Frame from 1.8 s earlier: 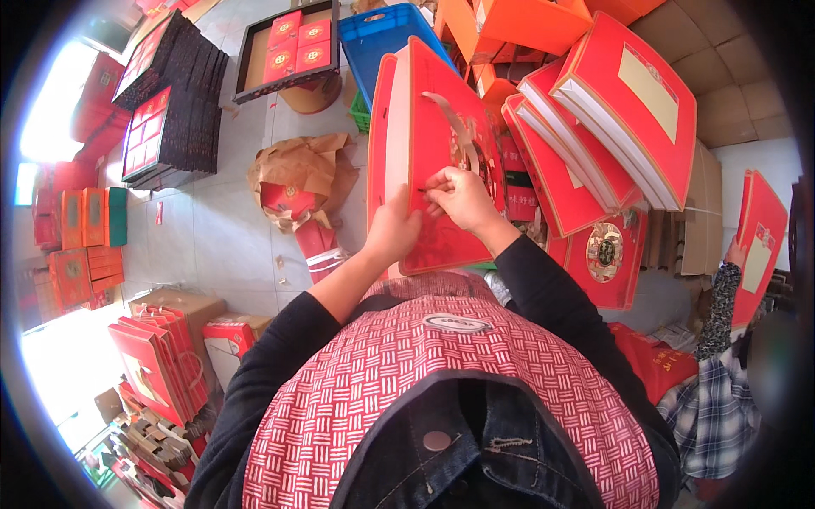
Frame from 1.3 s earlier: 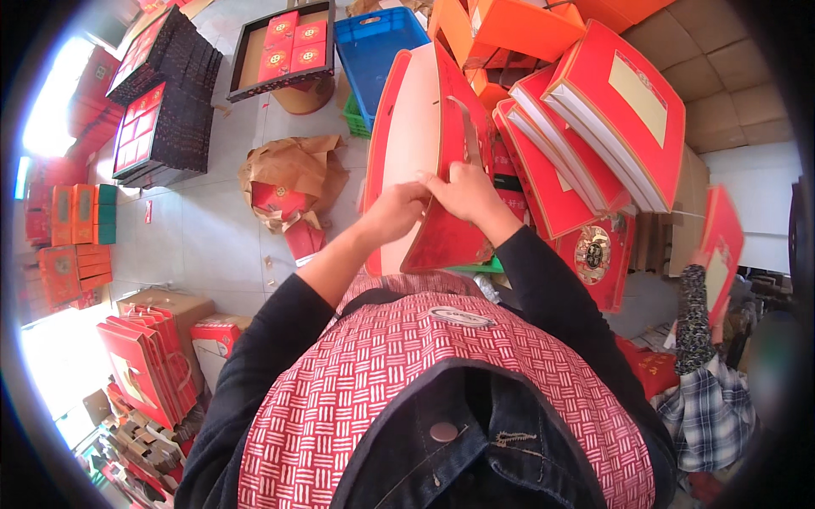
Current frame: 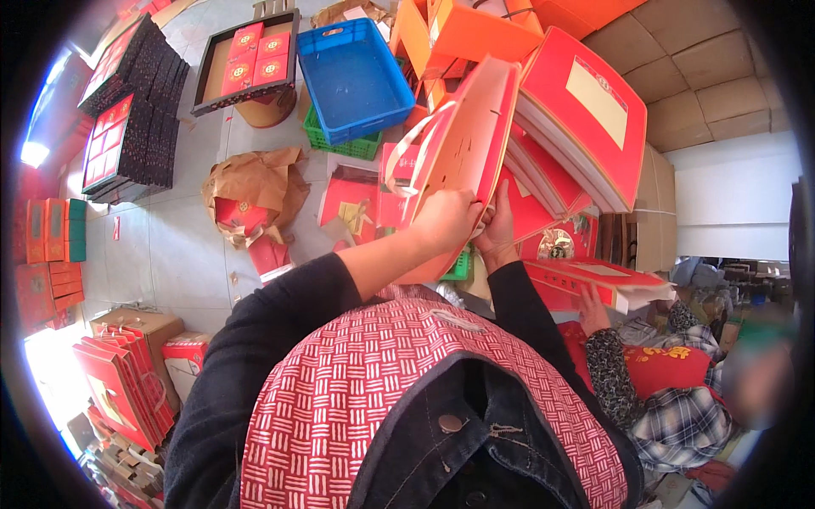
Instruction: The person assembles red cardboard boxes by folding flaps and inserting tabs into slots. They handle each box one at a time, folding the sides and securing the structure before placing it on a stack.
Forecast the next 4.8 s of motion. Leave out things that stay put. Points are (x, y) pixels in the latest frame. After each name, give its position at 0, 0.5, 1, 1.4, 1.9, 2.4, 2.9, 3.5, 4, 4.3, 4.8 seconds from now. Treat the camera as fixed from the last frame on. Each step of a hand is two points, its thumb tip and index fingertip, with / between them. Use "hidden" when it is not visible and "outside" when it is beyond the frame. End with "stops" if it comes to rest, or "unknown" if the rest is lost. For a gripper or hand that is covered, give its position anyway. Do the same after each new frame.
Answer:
red gift box with floral emblem: (456, 159) (456, 161) (449, 164) (454, 173) (422, 171) (98, 382) (83, 394) (109, 390) (109, 390) (109, 390) hidden
gold ribbon handle: hidden (498, 212) (489, 208) (479, 203) (460, 194) (70, 383) hidden hidden hidden hidden hidden
gold ribbon handle: hidden hidden hidden hidden hidden hidden hidden hidden hidden (470, 215) (575, 208)
left hand: (477, 208)/(469, 202) (469, 232)/(471, 208) (470, 240)/(470, 205) (480, 242)/(487, 204) (402, 238)/(400, 229) (88, 439)/(80, 434) (116, 426)/(112, 424) (184, 406)/(184, 403) (304, 310)/(308, 305) (354, 306)/(355, 305) (464, 40)/(457, 41)
right hand: (503, 181)/(476, 179) (510, 204)/(506, 208) (495, 132)/(494, 125) (505, 152)/(509, 144) (445, 206)/(434, 202) (421, 268)/(421, 271) (323, 296)/(330, 296) (345, 320)/(353, 327) (457, 253)/(459, 254) (466, 215)/(476, 212) (604, 210)/(604, 210)

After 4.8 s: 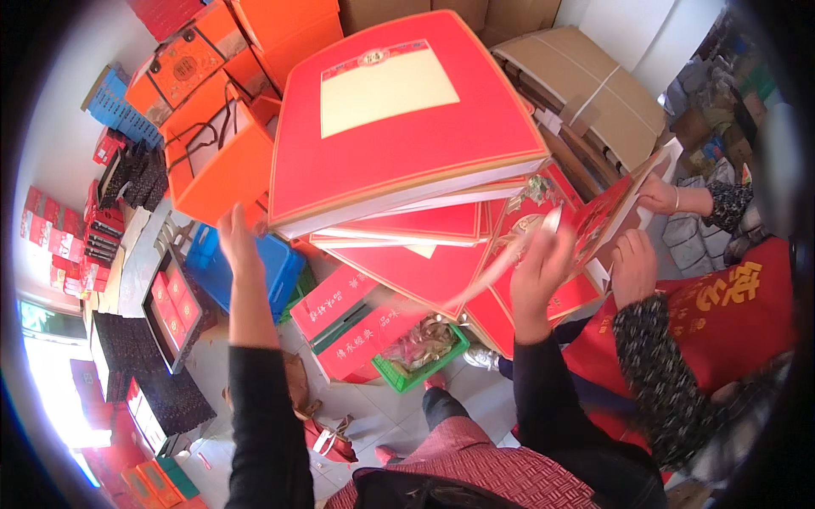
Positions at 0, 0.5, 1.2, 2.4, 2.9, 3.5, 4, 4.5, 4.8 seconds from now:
red gift box with cream label: (397, 117) (368, 212) (308, 369) (318, 406) (317, 405) (318, 407) (320, 397) (331, 383) (307, 425)
gold ribbon handle: (494, 270) (498, 266) (473, 371) hidden hidden hidden hidden hidden hidden
left hand: (238, 204)/(243, 202) (265, 304)/(274, 293) (243, 388)/(228, 345) (317, 354)/(320, 332) (316, 360)/(317, 336) (322, 375)/(328, 351) (329, 340)/(336, 346) (336, 374)/(348, 375) (321, 445)/(314, 424)
right hand: (539, 235)/(540, 232) (520, 282)/(524, 272) (497, 344)/(489, 339) (335, 359)/(341, 352) (334, 351)/(339, 348) (333, 361)/(336, 365) (339, 353)/(340, 368) (386, 337)/(380, 326) (377, 347)/(388, 350)

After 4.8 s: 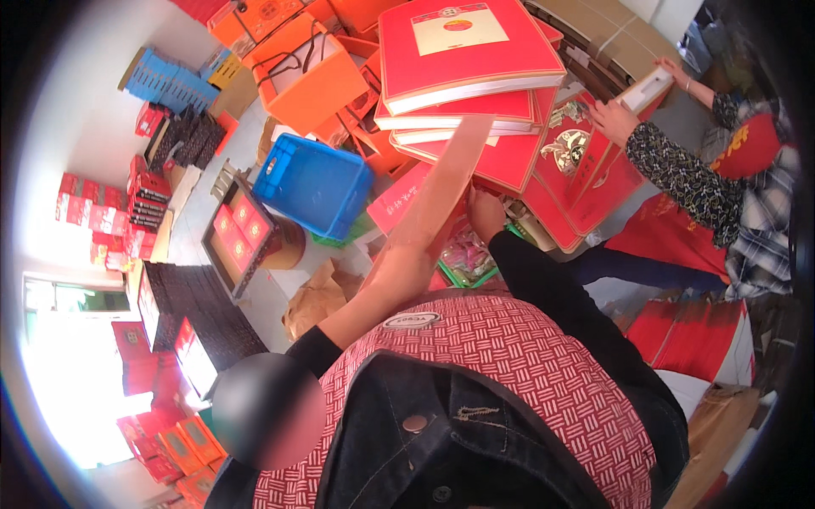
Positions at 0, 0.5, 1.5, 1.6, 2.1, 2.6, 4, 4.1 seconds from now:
red gift box with cream label: (433, 204) (395, 221) (387, 223) (387, 222) (387, 219) (398, 211) (415, 215) (415, 215)
gold ribbon handle: hidden (515, 216) (435, 195) (433, 192) (424, 196) (436, 195) (451, 214) (451, 213)
left hand: (435, 249)/(430, 224) (384, 234)/(376, 226) (371, 252)/(372, 241) (371, 250)/(372, 237) (381, 261)/(384, 240) (386, 260)/(386, 246) (396, 244)/(406, 249) (394, 244)/(404, 248)
right hand: (467, 192)/(474, 200) (592, 285)/(589, 286) (385, 244)/(390, 248) (386, 243)/(390, 246) (393, 249)/(398, 249) (399, 246)/(402, 255) (422, 249)/(425, 265) (424, 253)/(426, 266)

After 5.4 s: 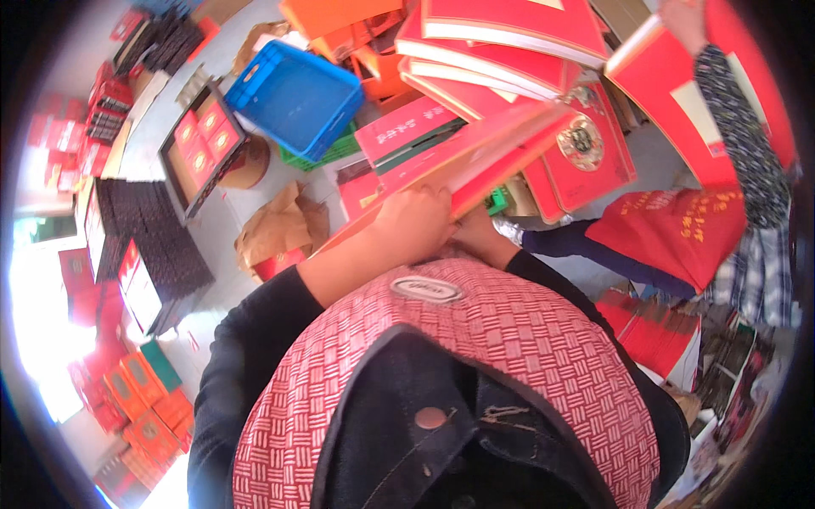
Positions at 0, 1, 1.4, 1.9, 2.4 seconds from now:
red gift box with cream label: (465, 165) (360, 121) (328, 146) (327, 154) (322, 165)
gold ribbon handle: hidden hidden hidden (461, 124) (336, 168)
left hand: (454, 224)/(442, 195) (307, 154)/(326, 135) (305, 128)/(286, 110) (294, 168)/(283, 111) (313, 156)/(330, 125)
right hand: (436, 210)/(435, 188) (485, 178)/(485, 170) (499, 156)/(495, 158) (475, 132)/(464, 127) (344, 167)/(339, 173)

